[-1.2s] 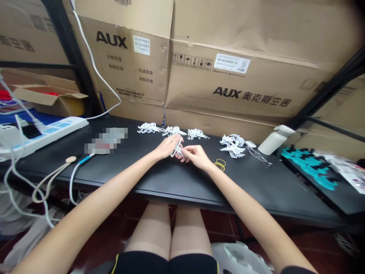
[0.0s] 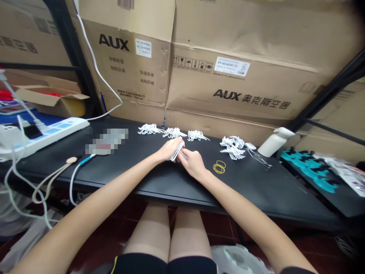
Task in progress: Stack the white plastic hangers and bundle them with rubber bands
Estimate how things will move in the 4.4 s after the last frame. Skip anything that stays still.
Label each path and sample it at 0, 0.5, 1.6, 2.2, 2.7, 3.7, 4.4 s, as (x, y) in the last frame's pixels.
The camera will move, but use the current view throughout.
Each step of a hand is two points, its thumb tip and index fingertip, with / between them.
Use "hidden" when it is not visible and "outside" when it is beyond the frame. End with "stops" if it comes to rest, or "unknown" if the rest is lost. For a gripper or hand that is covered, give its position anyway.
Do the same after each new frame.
stack of white plastic hangers: (177, 151) (176, 154) (179, 151) (179, 151) (170, 139) (174, 142) (177, 146)
small white plastic hanger: hidden hidden hidden hidden (178, 152) (192, 140) (189, 144)
left hand: (184, 138)/(184, 147) (184, 139)/(186, 146) (189, 150)/(186, 155) (190, 150)/(184, 155) (171, 126)/(173, 134) (183, 138)/(179, 143) (186, 143)/(181, 146)
right hand: (178, 153)/(177, 159) (178, 154)/(178, 162) (183, 153)/(180, 159) (181, 154)/(182, 161) (183, 151)/(186, 153) (199, 145)/(200, 146) (193, 149)/(195, 150)

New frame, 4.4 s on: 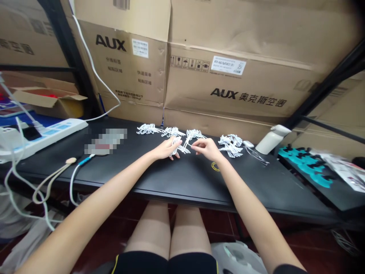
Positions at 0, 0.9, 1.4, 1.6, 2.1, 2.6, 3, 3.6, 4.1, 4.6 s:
stack of white plastic hangers: (175, 145) (176, 149) stops
small white plastic hanger: (187, 143) (181, 150) hidden hidden hidden hidden hidden hidden hidden hidden
left hand: (184, 142)/(180, 145) (185, 141)/(185, 152) (188, 147)/(184, 155) (188, 144)/(184, 153) (188, 146)/(182, 156) (187, 153)/(180, 157) (188, 151)/(182, 159) (187, 146)/(182, 156) (184, 140)/(180, 153) (183, 140)/(181, 153)
right hand: (191, 148)/(193, 149) (184, 150)/(185, 152) (182, 156)/(182, 161) (182, 155)/(183, 160) (180, 158)/(179, 162) (179, 159)/(176, 164) (177, 157)/(176, 164) (176, 156)/(177, 163) stops

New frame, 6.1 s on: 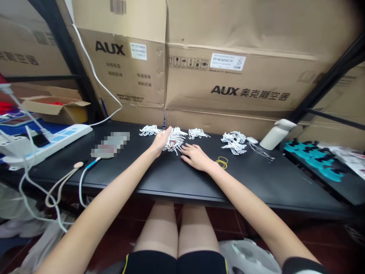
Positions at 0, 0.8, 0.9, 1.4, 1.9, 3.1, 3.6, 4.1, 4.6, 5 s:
stack of white plastic hangers: (172, 138) (173, 142) (173, 142) (174, 143) (175, 144) (174, 142) (177, 145) (178, 146) (178, 146) (180, 149)
small white plastic hanger: hidden (184, 150) (184, 150) (184, 150) (185, 150) (197, 141) (189, 146) (183, 148) hidden hidden
left hand: (172, 127)/(173, 136) (182, 136)/(181, 146) (182, 137)/(181, 146) (183, 137)/(182, 146) (184, 137)/(181, 146) (182, 136)/(179, 143) (186, 141)/(182, 148) (185, 140)/(181, 147) (187, 141)/(185, 145) (190, 144)/(188, 148)
right hand: (182, 156)/(180, 156) (190, 153)/(188, 153) (191, 153)/(188, 154) (191, 154)/(190, 155) (192, 156)/(191, 155) (202, 146)/(204, 146) (194, 151)/(195, 151) (190, 153)/(189, 154) (185, 151)/(183, 157) (184, 157)/(184, 161)

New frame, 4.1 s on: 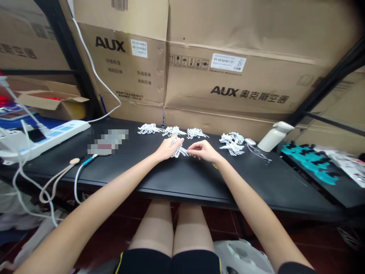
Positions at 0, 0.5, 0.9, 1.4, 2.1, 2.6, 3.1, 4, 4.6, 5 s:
stack of white plastic hangers: (176, 145) (176, 145) (178, 148) (178, 148) (176, 147) (176, 146) (176, 146) (173, 137) (177, 141) (177, 142)
small white plastic hanger: hidden hidden hidden hidden hidden hidden hidden (193, 139) (186, 143) (184, 144)
left hand: (184, 140)/(179, 146) (185, 140)/(183, 144) (188, 143)/(186, 147) (188, 145)/(185, 149) (188, 142)/(183, 147) (188, 143)/(185, 145) (187, 143)/(186, 141) (180, 134)/(178, 132) (185, 142)/(183, 135) (185, 141)/(183, 136)
right hand: (187, 153)/(187, 153) (183, 150)/(181, 156) (181, 156)/(182, 160) (181, 153)/(181, 158) (182, 148)/(185, 161) (181, 149)/(188, 159) (181, 147)/(186, 158) (200, 146)/(199, 147) (192, 148)/(191, 150) (191, 148)/(190, 149)

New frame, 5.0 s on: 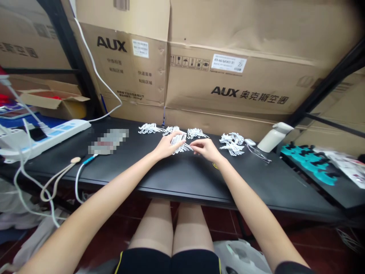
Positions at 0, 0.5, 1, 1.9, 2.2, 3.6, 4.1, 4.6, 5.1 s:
stack of white plastic hangers: (177, 142) (178, 144) (180, 148) (178, 151) (178, 151) (184, 140) (183, 141) (183, 144) (182, 144)
left hand: (185, 141)/(183, 135) (187, 143)/(186, 139) (188, 145)/(188, 142) (186, 140)/(188, 147) (185, 142)/(186, 148) (185, 144)/(187, 145) (184, 139)/(186, 145) (186, 141)/(187, 152) (186, 140)/(187, 153)
right hand: (191, 147)/(190, 149) (187, 148)/(184, 150) (182, 157)/(184, 161) (182, 156)/(191, 162) (182, 156)/(191, 161) (187, 146)/(189, 153) (186, 147)/(188, 153) (186, 150)/(186, 153) (186, 150)/(186, 151)

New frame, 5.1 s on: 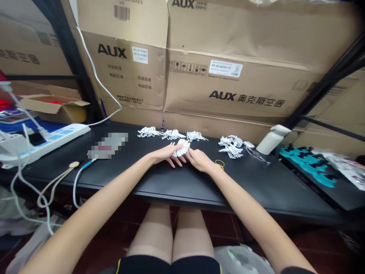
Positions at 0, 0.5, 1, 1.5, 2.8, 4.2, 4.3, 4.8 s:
stack of white plastic hangers: (181, 148) (182, 148) (178, 152) (176, 148) (163, 139) (174, 147) (174, 147) (173, 143)
small white plastic hanger: hidden hidden hidden hidden (180, 149) (187, 152) (187, 151) (191, 151)
left hand: (185, 144)/(186, 157) (186, 144)/(186, 149) (188, 153)/(184, 153) (186, 148)/(185, 148) (168, 132)/(167, 133) (184, 147)/(184, 146) (185, 147)/(184, 147) (183, 144)/(182, 143)
right hand: (185, 153)/(185, 154) (185, 152)/(184, 155) (183, 158)/(183, 160) (182, 155)/(180, 154) (185, 156)/(185, 153) (195, 156)/(193, 156) stops

